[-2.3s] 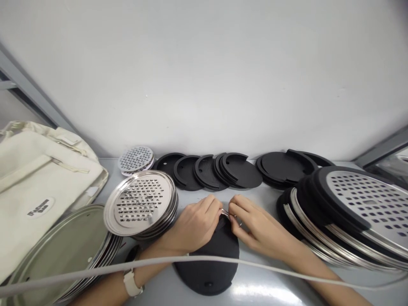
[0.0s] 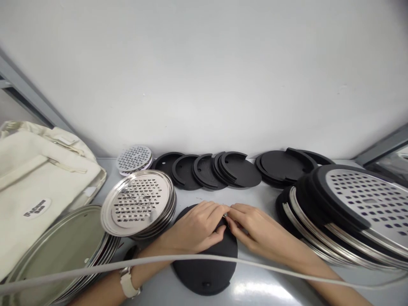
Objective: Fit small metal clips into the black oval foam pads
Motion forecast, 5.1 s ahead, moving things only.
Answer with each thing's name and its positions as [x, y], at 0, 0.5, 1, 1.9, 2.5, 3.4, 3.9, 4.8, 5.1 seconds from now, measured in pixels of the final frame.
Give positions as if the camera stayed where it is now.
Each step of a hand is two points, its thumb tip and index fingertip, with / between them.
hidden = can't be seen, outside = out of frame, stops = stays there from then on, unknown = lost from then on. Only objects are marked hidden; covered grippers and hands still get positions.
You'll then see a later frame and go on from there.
small metal clip with ring: [225, 216] [226, 217] [225, 219] [225, 213] [228, 215] [229, 209] [226, 212] stops
left hand: [223, 226]/[230, 217] [224, 227]/[234, 218] [222, 224]/[231, 219] [220, 218]/[220, 215] [226, 224]/[227, 215] [218, 213]/[221, 213] [218, 213]/[220, 214] [216, 215]/[226, 209] [215, 216]/[224, 216]
right hand: [231, 220]/[233, 229] [232, 221]/[233, 229] [232, 225]/[233, 233] [228, 218]/[238, 227] [234, 209]/[235, 217] [235, 201]/[239, 212] [232, 209]/[234, 217] [231, 215]/[231, 216] [230, 215]/[231, 219]

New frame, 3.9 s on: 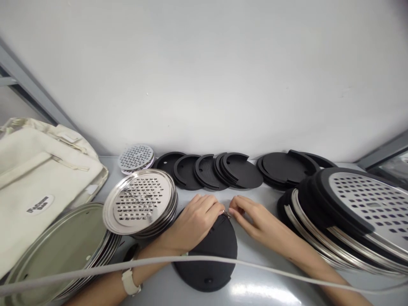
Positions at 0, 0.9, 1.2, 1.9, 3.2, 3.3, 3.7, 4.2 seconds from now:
small metal clip with ring: [228, 212] [228, 213] [227, 213] [228, 222] stops
left hand: [220, 213]/[221, 215] [218, 216]/[227, 210] [216, 216]/[225, 216] [219, 217]/[227, 216] [225, 224]/[228, 217] [225, 224]/[228, 218] [225, 223]/[228, 217] [222, 223]/[231, 210]
right hand: [233, 210]/[235, 218] [233, 215]/[232, 217] [232, 216]/[232, 219] [229, 219]/[241, 230] [230, 220]/[236, 234] [230, 221]/[236, 235] [229, 219]/[234, 232] [228, 220]/[236, 234]

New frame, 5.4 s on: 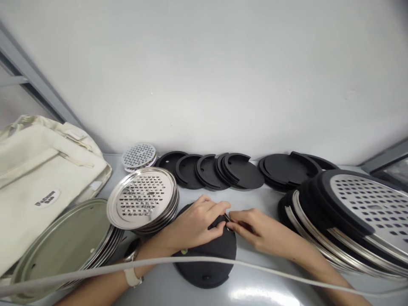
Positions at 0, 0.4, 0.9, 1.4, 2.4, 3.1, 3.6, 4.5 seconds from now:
right hand: [230, 224]/[240, 236] [230, 220]/[239, 233] [229, 219]/[235, 231] [230, 222]/[241, 234] [237, 220]/[239, 222] [228, 216]/[233, 228] [228, 219]/[232, 231] [228, 217]/[233, 228]

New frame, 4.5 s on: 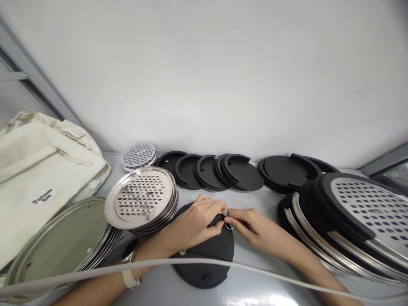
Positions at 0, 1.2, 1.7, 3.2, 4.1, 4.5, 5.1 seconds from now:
right hand: [227, 219]/[232, 230] [227, 220]/[234, 233] [227, 218]/[240, 229] [226, 220]/[234, 233] [229, 219]/[242, 231] [229, 217]/[237, 232] [228, 216]/[230, 230]

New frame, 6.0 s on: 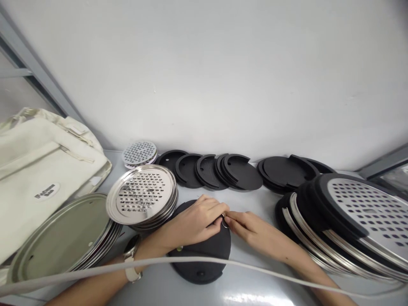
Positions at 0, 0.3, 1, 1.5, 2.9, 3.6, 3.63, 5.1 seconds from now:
black oval foam pad: [200, 241] [200, 240] [199, 241] [199, 241] [196, 246] [195, 245] [195, 245] [192, 252]
small metal clip with ring: [225, 220] [225, 218] [225, 214] [224, 209] [223, 220] [224, 225] [224, 225] [224, 242]
left hand: [220, 219]/[230, 217] [220, 218]/[229, 215] [222, 217]/[225, 211] [216, 205]/[222, 209] [217, 231]/[211, 228] [217, 231]/[209, 229] [217, 231]/[209, 229] [216, 242]/[208, 239]
right hand: [226, 217]/[227, 231] [226, 216]/[230, 232] [227, 212]/[237, 228] [228, 207]/[229, 212] [219, 218]/[219, 215] [226, 225]/[222, 216] [226, 225]/[222, 216] [227, 242]/[226, 231]

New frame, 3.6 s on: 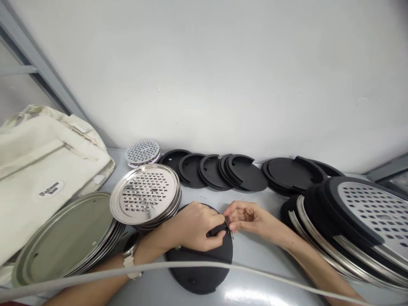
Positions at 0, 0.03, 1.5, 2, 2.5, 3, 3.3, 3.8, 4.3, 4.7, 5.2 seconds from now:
small metal clip with ring: [229, 227] [229, 227] [229, 244] stops
left hand: [221, 233]/[213, 230] [221, 233]/[213, 231] [220, 244]/[212, 241] stops
right hand: [231, 227]/[226, 218] [231, 227]/[226, 218] [232, 245]/[231, 233] [231, 243]/[229, 232] [231, 241]/[233, 230] [232, 238]/[228, 231] stops

